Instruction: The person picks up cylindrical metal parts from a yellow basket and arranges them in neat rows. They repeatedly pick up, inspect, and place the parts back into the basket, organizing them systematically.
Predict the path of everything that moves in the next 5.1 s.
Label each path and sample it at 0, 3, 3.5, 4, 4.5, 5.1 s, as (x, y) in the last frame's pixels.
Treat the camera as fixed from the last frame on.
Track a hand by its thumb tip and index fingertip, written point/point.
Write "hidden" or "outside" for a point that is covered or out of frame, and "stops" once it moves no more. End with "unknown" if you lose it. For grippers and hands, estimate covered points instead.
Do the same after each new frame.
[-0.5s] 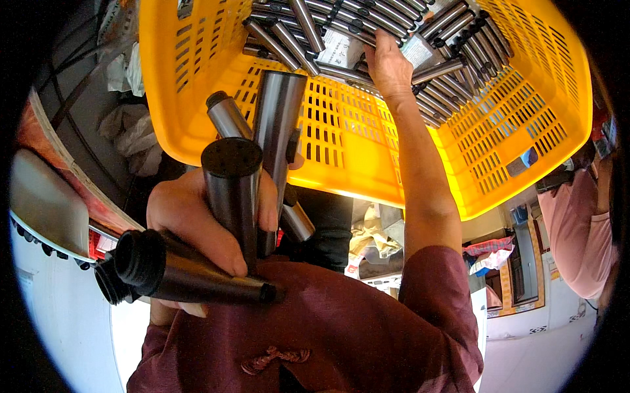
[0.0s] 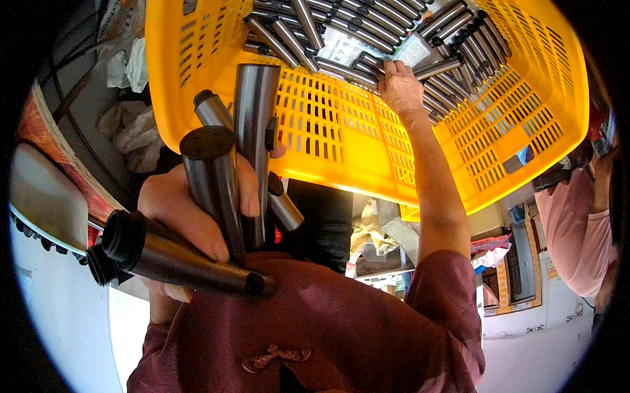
steel tube with black cap: (346, 72) (366, 58) (353, 41) stops
steel tube with black cap: hidden (379, 78) (379, 78) (369, 75) (358, 59) (352, 54)
right hand: (384, 77)/(387, 65) (397, 71)/(396, 63) (363, 52)/(354, 30) (383, 77)/(387, 72) (381, 72)/(393, 74) (376, 57)/(385, 60)

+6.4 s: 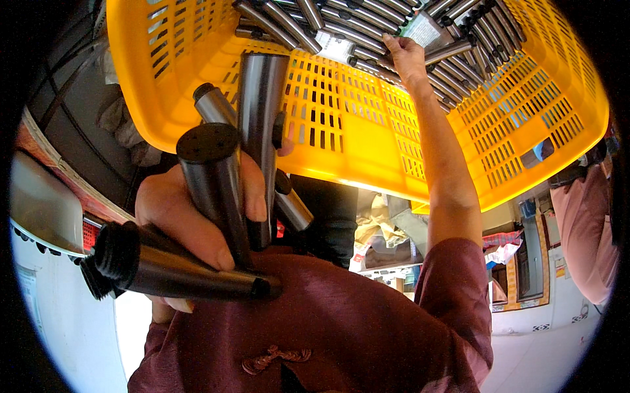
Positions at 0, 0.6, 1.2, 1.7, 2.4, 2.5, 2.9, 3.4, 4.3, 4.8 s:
bunch of metal tubes with black ends: (219, 193) (214, 196) (217, 194) (219, 195) (215, 196) (218, 195) (214, 209) (219, 208) (219, 219) (206, 205)
steel tube with black cap: (376, 57) (377, 59) (369, 55) (353, 47) stops
steel tube with black cap: (374, 70) (374, 70) (374, 70) (374, 70) (371, 66) (377, 69) (406, 74) (411, 47) (422, 55) (422, 55)
steel tube with black cap: hidden hidden hidden hidden hidden hidden (423, 95) (423, 95) (358, 64) (353, 61)
left hand: (190, 333)/(210, 280) (187, 332)/(207, 283) (196, 328)/(211, 279) (199, 323)/(213, 277) (197, 312)/(211, 274) (200, 314)/(214, 274) (198, 318)/(211, 283) (180, 308)/(204, 279) (183, 345)/(212, 295) (171, 339)/(199, 290)
right hand: (382, 35)/(388, 43) (389, 77)/(396, 61) (393, 72)/(404, 67) (378, 58)/(384, 64) (400, 82)/(399, 71) (401, 84)/(401, 72) (424, 85)/(424, 79) (400, 47)/(411, 56) (376, 82)/(376, 69) (380, 74)/(387, 76)

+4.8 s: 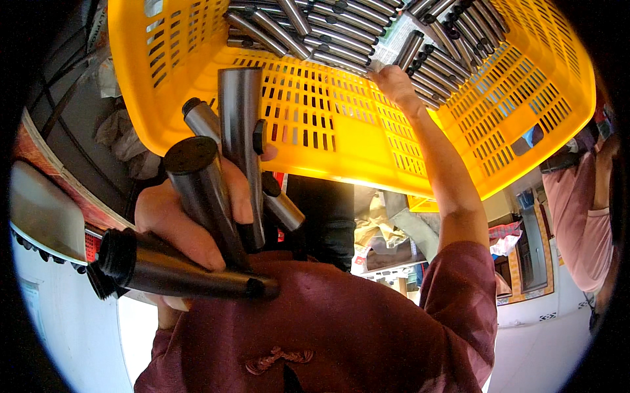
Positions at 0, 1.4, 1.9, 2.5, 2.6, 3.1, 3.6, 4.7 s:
bunch of metal tubes with black ends: (207, 200) (193, 218) (190, 216) (190, 207) (185, 205) (181, 196) (173, 193) (194, 183)
left hand: (176, 329)/(202, 279) (170, 341)/(193, 296) (167, 334)/(190, 288) (162, 329)/(186, 282) (161, 333)/(185, 283) (149, 326)/(173, 276) (145, 321)/(170, 271) (161, 296)/(189, 269)
right hand: (368, 75)/(375, 77) (351, 63)/(352, 28) (350, 65)/(352, 27) (344, 48)/(360, 7) (344, 43)/(358, 9) (352, 16)/outside outside outside

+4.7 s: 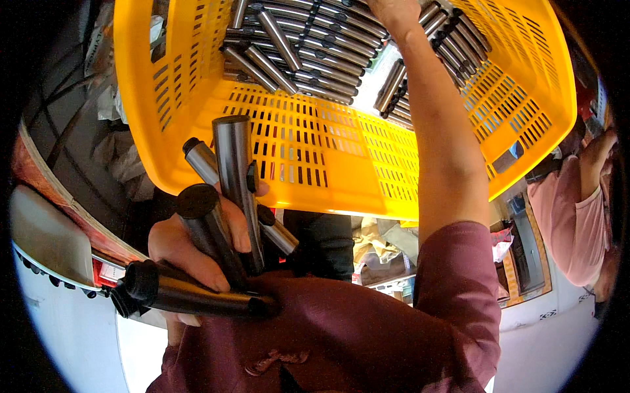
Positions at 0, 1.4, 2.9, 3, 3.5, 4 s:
bunch of metal tubes with black ends: (215, 232) (312, 256) (306, 231) (307, 239) (297, 241) (278, 240)
steel tube with black cap: hidden (428, 51) (427, 27) (422, 24) (416, 28) (418, 31)
left hand: (197, 326)/(215, 302) (301, 354)/(307, 315) (290, 341)/(308, 291) (296, 325)/(306, 291) (285, 340)/(302, 309) (265, 360)/(282, 309)
right hand: outside (406, 48)/(419, 33) (407, 26)/(421, 24) (394, 30)/(411, 29) (393, 42)/(410, 45) (400, 40)/(395, 46)

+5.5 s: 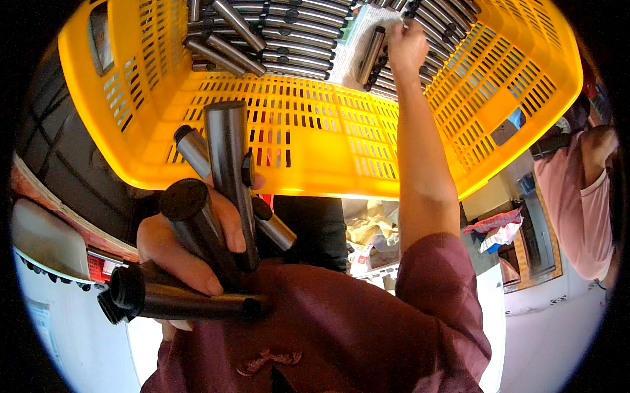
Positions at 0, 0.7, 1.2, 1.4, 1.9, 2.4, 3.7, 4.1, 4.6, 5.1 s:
bunch of metal tubes with black ends: (203, 226) (202, 231) (197, 234) (188, 249) (169, 250) (174, 245) (162, 244) (159, 243) (168, 242) (177, 247)
steel tube with black cap: (371, 56) (353, 41) (353, 42) (348, 41) (354, 36) (386, 29) (375, 9) outside outside outside
left hand: (202, 346)/(212, 311) (192, 340)/(208, 307) (186, 340)/(199, 308) (187, 368)/(199, 325) (168, 333)/(181, 308) (157, 308)/(174, 294) (141, 305)/(155, 293) (139, 314)/(156, 307) (157, 315)/(169, 310) (172, 328)/(180, 322)
right hand: (391, 19)/(398, 24) (348, 42)/(363, 44) (349, 43)/(359, 43) (347, 43)/(360, 43) (353, 49)/(369, 53) (381, 36)/(394, 49) (380, 20)/(391, 30) (388, 1)/(391, 18) outside/(397, 11) outside

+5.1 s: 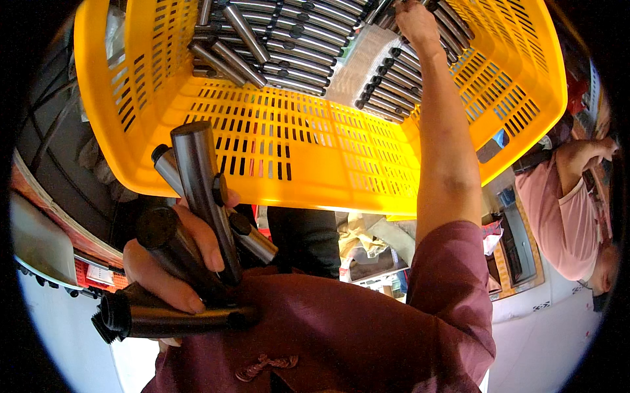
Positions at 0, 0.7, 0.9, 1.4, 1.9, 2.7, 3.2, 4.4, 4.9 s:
bunch of metal tubes with black ends: (184, 250) (189, 242) (188, 237) (191, 235) (197, 241) (200, 253) (199, 246) (205, 240) (203, 246)
left hand: (175, 333)/(188, 325) (181, 326)/(194, 315) (183, 324)/(195, 313) (193, 328)/(206, 313) (196, 322)/(208, 306) (200, 336)/(217, 316) (231, 299)/(228, 290) (202, 326)/(214, 300) (203, 329)/(213, 303)
right hand: (398, 8)/(403, 9) (390, 4)/outside (392, 11)/outside (390, 12)/(406, 6) (388, 6)/(407, 5) (398, 14)/outside (389, 15)/(418, 2) (369, 22)/outside (393, 26)/(405, 19)

